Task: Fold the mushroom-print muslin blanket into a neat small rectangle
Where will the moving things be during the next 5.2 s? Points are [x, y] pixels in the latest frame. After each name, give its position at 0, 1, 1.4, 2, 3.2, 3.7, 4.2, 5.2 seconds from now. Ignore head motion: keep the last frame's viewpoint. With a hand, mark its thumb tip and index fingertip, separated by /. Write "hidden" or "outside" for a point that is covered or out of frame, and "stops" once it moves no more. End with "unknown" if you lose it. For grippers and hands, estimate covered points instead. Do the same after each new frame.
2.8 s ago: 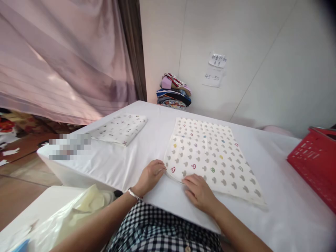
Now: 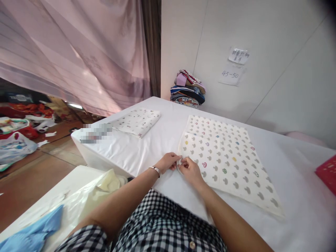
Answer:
mushroom-print muslin blanket: [221, 152] [222, 151] [222, 151] [222, 153] [214, 144] [214, 144] [219, 149] [218, 145]
left hand: [183, 156]/[178, 160] [176, 160]/[174, 161] [176, 159]/[173, 160] [173, 159]/[171, 160] [177, 158]/[171, 158] [175, 160]/[171, 162] [176, 163]/[171, 165] [175, 164]/[173, 165]
right hand: [180, 166]/[181, 164] [178, 170]/[177, 169] [178, 172]/[175, 169] [192, 180]/[187, 180] [275, 202]/[278, 209] [280, 203]/[286, 212] [273, 202]/[273, 200] [190, 148]/[192, 142]

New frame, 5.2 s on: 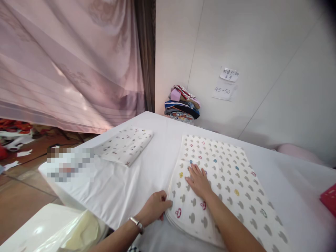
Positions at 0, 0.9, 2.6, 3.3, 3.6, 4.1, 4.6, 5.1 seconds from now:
mushroom-print muslin blanket: [218, 175] [219, 178] [249, 93] [206, 163] [202, 172] [206, 172] stops
left hand: [170, 203]/[167, 205] [171, 175]/[174, 167] unknown
right hand: [187, 177]/[189, 167] [189, 201]/[187, 183] outside [271, 232]/[259, 224] outside/[260, 249] outside/[250, 246] [229, 238]/[219, 228] [215, 234]/[210, 227]

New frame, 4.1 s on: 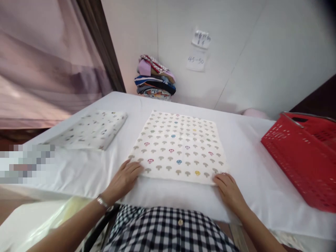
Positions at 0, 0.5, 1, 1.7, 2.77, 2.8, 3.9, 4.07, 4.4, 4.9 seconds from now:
left hand: [135, 174]/[143, 170] [161, 175]/[165, 173] [168, 180]/[169, 175] [162, 149]/[161, 140] [168, 120]/[165, 116] [168, 120]/[165, 116] [163, 120]/[160, 115] [161, 120]/[159, 115] [160, 121]/[158, 117] [165, 153]/[168, 144]
right hand: [221, 185]/[212, 180] [199, 180]/[192, 177] [187, 181]/[185, 178] [185, 152]/[184, 145] [182, 122]/[184, 119] [182, 122]/[184, 119] [200, 122]/[203, 120] [202, 124]/[205, 121] [203, 124]/[207, 122] [192, 160]/[190, 151]

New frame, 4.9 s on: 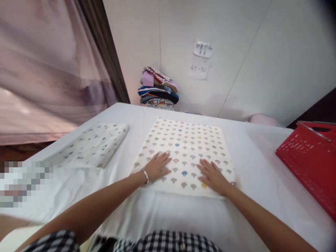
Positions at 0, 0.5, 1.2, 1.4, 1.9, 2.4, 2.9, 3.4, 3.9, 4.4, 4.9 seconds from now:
left hand: [169, 171]/[171, 159] [158, 194]/[160, 181] [164, 188]/[168, 185] [165, 191]/[169, 192] [173, 190]/[176, 189] [172, 188]/[175, 188] [172, 187]/[175, 185] [175, 190]/[176, 186] [175, 183]/[177, 183] [176, 193]/[183, 184] [179, 191]/[179, 191]
right hand: [199, 179]/[196, 167] [207, 195]/[202, 186] [187, 192]/[182, 189] [187, 188]/[183, 188] [186, 189]/[182, 188] [186, 188]/[182, 186] [188, 193]/[184, 189] [186, 188]/[183, 189] [188, 190]/[183, 191] [187, 189]/[183, 190] [191, 194]/[185, 190]

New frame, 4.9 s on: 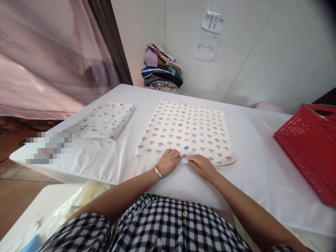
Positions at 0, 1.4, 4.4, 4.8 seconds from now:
right hand: [191, 161]/[186, 159] [180, 121]/[182, 117] [214, 126]/[217, 122] [232, 154]/[232, 150]

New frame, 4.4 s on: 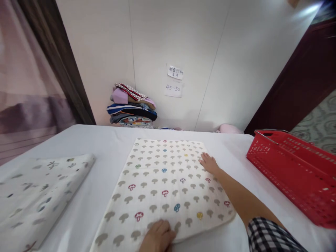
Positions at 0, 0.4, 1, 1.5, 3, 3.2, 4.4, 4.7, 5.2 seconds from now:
mushroom-print muslin blanket: hidden [170, 174] [176, 178] [178, 178] [179, 176] [181, 178] stops
right hand: [201, 160]/[201, 154] [230, 194]/[227, 187] [242, 221]/[230, 208] [236, 216]/[225, 205] [231, 216]/[231, 217] [236, 220]/[237, 223] [233, 218]/[232, 221] [235, 220]/[236, 224] [232, 216]/[233, 222]

